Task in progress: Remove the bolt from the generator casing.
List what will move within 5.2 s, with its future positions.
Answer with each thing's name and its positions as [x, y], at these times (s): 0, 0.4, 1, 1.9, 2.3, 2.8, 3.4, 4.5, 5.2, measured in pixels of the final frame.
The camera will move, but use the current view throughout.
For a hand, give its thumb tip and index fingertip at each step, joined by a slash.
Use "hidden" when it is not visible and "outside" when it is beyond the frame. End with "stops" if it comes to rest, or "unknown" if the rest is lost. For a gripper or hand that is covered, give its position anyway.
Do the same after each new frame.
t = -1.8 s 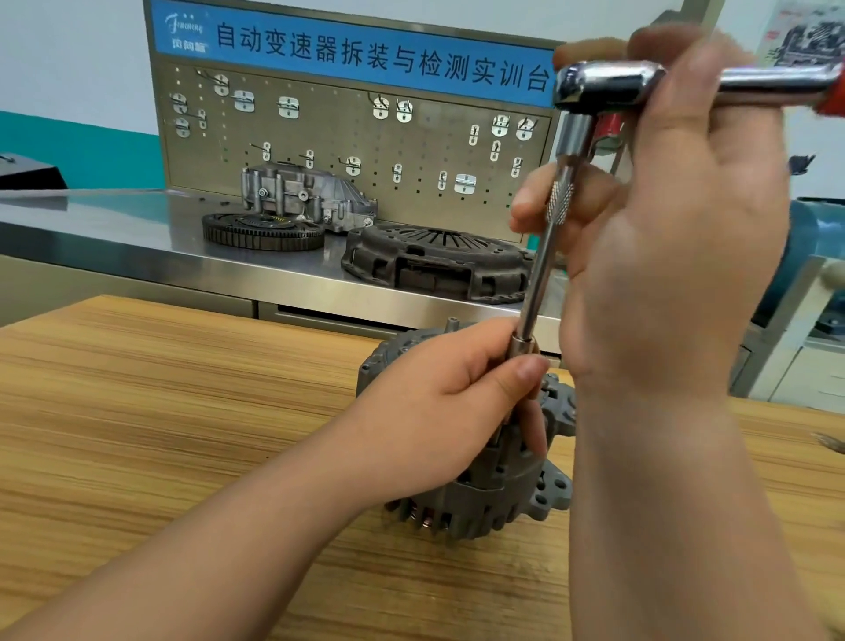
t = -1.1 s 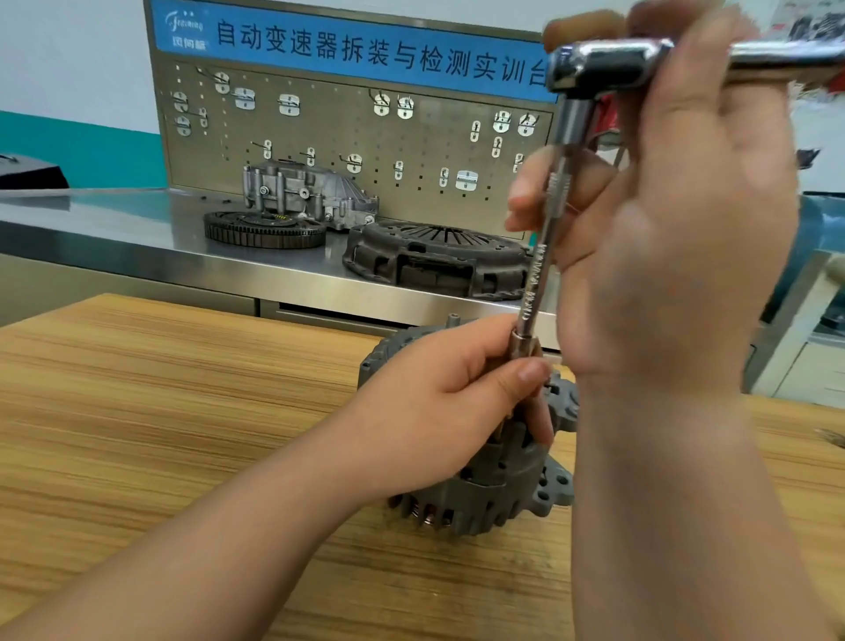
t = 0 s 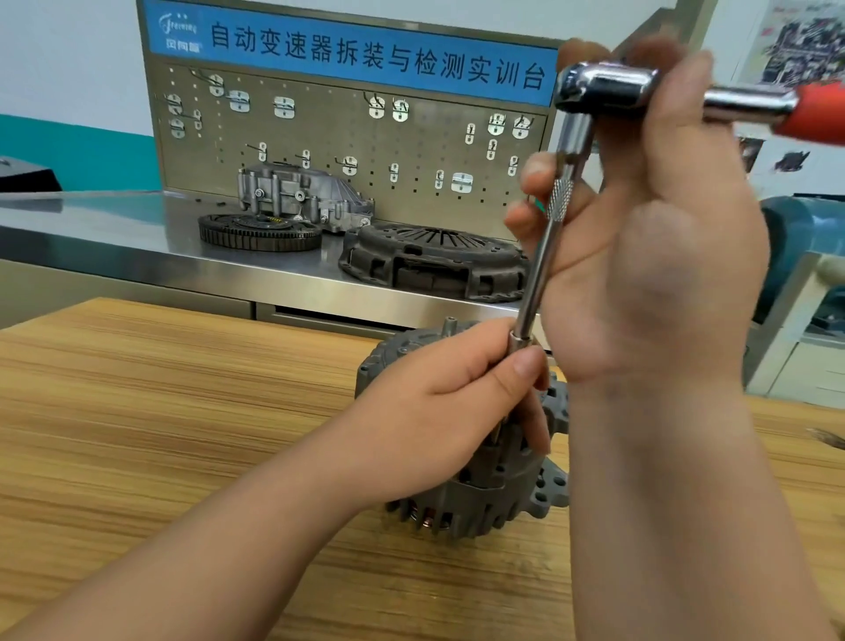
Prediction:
red-handled ratchet wrench with extension and socket: [574, 137] [600, 138] [594, 136] [580, 136] [602, 134] [521, 129] [450, 108] [459, 95] [420, 118]
left hand: [538, 351]/[542, 392] [548, 358]/[546, 385] [542, 353]/[547, 387] [543, 361]/[548, 384] [540, 351]/[556, 374] [526, 334]/[544, 353] [455, 287]/[470, 327] [474, 294]/[481, 331] [481, 302]/[500, 327]
right hand: [657, 84]/[607, 75] [671, 100]/[624, 69] [674, 93]/[608, 59] [661, 58]/[632, 41] [682, 97]/[627, 70] [551, 118]/[481, 132] [463, 411]/[499, 418] [490, 415]/[482, 413] [493, 410]/[476, 408]

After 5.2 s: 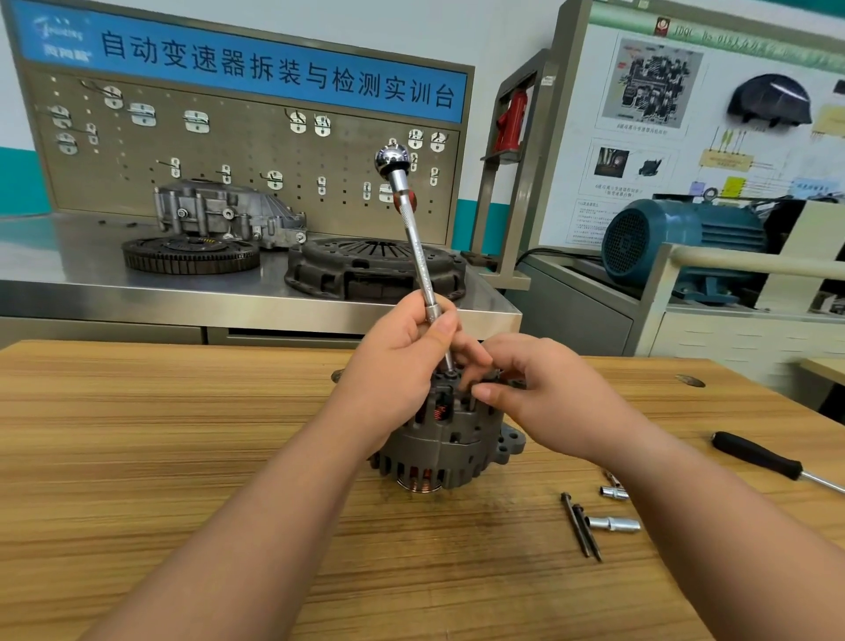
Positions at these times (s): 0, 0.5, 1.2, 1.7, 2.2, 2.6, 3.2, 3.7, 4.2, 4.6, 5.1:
red-handled ratchet wrench with extension and socket: [400, 185] [432, 190] [488, 193] [488, 199] [514, 201] [508, 199] [506, 197] [518, 199] [520, 200] [500, 195] [515, 197]
left hand: [453, 311]/[470, 328] [479, 325]/[492, 340] [495, 335]/[516, 336] [490, 341]/[511, 338] [494, 334]/[507, 346] [497, 334]/[507, 342] [502, 335]/[512, 333] [501, 345]/[506, 340] [500, 342]/[503, 341] [486, 338]/[496, 341] [493, 342]/[507, 357]
right hand: [466, 388]/[455, 388] [500, 367]/[486, 348] [544, 181]/[475, 189] [509, 162]/[497, 157] [556, 161]/[497, 149] [536, 168]/[524, 119] [539, 161]/[518, 121] [547, 160]/[533, 114] [527, 165]/[538, 129] [540, 167]/[512, 149] [564, 163]/[514, 125]

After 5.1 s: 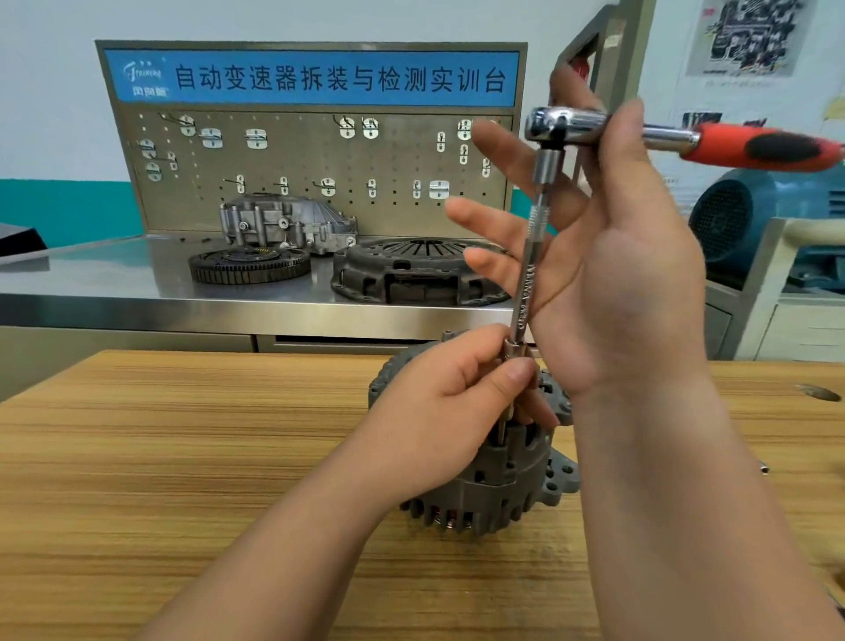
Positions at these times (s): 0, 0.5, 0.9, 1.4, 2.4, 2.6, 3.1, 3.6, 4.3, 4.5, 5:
red-handled ratchet wrench with extension and socket: [547, 167] [568, 168] [542, 166] [552, 166] [549, 166] [585, 169] [588, 167] [556, 162] [545, 161] stops
left hand: [526, 360]/[547, 377] [530, 362]/[552, 377] [536, 356]/[554, 374] [544, 353]/[553, 365] [540, 350]/[550, 361] [533, 353]/[560, 366] [536, 353]/[559, 373] [532, 348]/[558, 349] [542, 356]/[558, 370] [543, 354]/[563, 364] [532, 349]/[560, 343]
right hand: [614, 109]/[541, 68] [630, 118]/[515, 88] [610, 106]/[542, 59] [623, 100]/[561, 56] [588, 93]/[564, 30] [645, 106]/[531, 92] [652, 108]/[528, 109] [615, 108]/[517, 100] [570, 97]/[575, 45] [608, 101]/[551, 65] [611, 94]/[557, 51]

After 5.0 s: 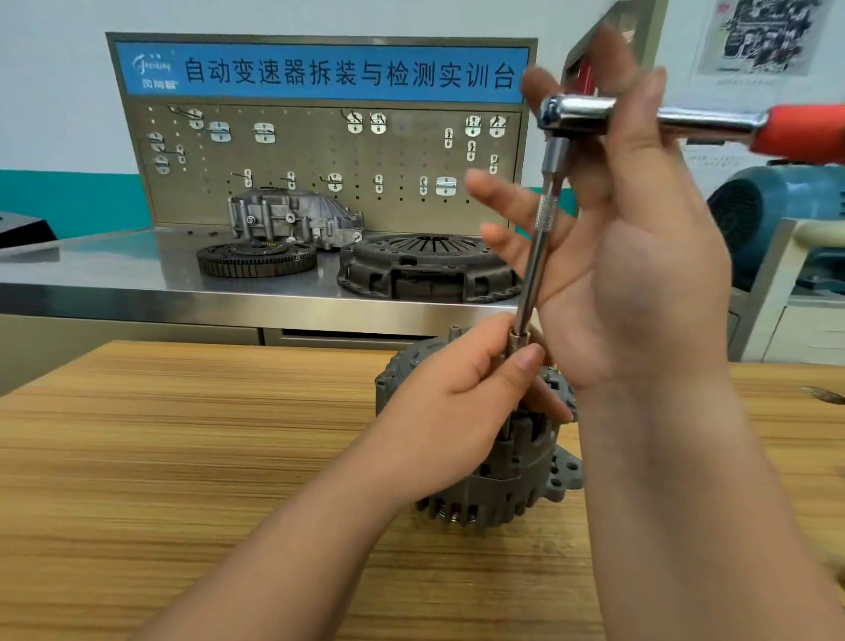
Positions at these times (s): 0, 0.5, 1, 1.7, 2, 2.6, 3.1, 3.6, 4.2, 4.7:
red-handled ratchet wrench with extension and socket: [556, 157] [553, 158] [561, 158] [565, 158] [559, 158] [590, 159] [581, 160] [580, 159] [548, 159] [358, 169]
left hand: [540, 345]/[568, 339] [545, 343]/[563, 359] [553, 346]/[565, 356] [545, 347]/[562, 378] [550, 342]/[572, 352] [545, 342]/[569, 370] [540, 343]/[562, 375] [542, 349]/[563, 379] [536, 347]/[559, 368] [460, 295]/[479, 325]
right hand: [626, 90]/[572, 47] [625, 97]/[566, 58] [620, 95]/[586, 45] [631, 100]/[571, 76] [620, 92]/[586, 39] [658, 100]/[555, 80] [654, 103]/[557, 72] [649, 103]/[558, 67] [590, 131]/[474, 136] [488, 366]/[521, 406]

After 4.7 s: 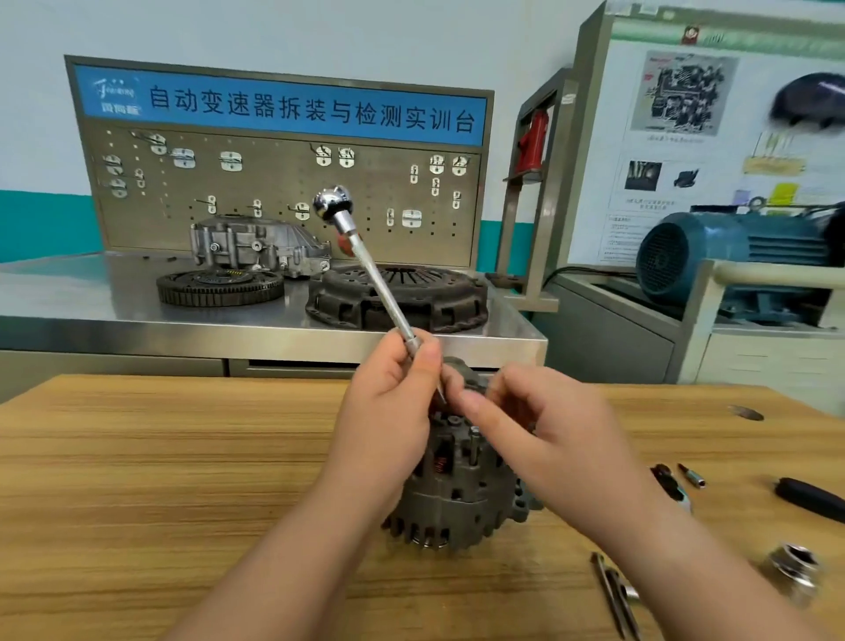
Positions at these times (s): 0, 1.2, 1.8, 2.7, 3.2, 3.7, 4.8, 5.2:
red-handled ratchet wrench with extension and socket: [345, 225] [370, 228] [382, 229] [362, 234] [406, 238] [442, 259] [461, 259] [469, 261]
long metal bolt: [474, 445] [614, 606] [595, 604] [595, 604] [595, 604] [595, 604] [595, 604] hidden
left hand: [434, 334]/[452, 363] [429, 343]/[439, 373] [433, 351]/[446, 386] [421, 345]/[433, 376] [464, 383]/[468, 399] [487, 400]/[482, 419] [491, 410]/[492, 423] [497, 417]/[501, 418]
right hand: [461, 400]/[489, 434] [569, 532]/[614, 561] [571, 513]/[574, 501] [515, 523]/[498, 466] [418, 570]/[406, 489] [538, 422]/[505, 427] [469, 209]/[470, 209] [498, 209]/[469, 218]

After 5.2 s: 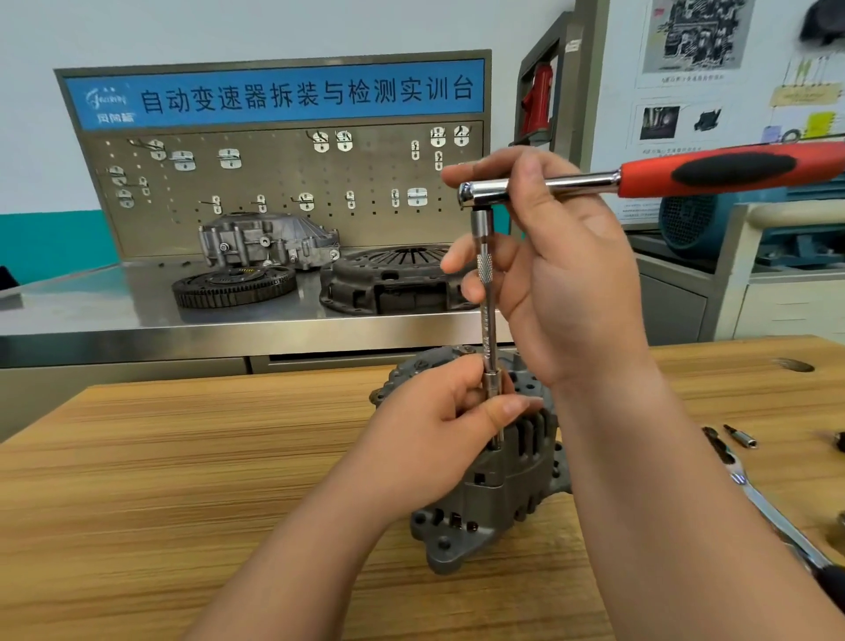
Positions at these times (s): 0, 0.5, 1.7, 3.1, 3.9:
red-handled ratchet wrench with extension and socket: [482, 225] [493, 223] [489, 228] [492, 224] [511, 225]
left hand: [526, 393]/[531, 393] [490, 391]/[512, 387] [509, 390]/[526, 396] [516, 374]/[527, 380] [515, 365]/[532, 372]
right hand: [510, 161]/[478, 175] [533, 173]/[500, 183] [536, 173]/[488, 166] [526, 174]/[503, 135] [502, 182]/[492, 115]

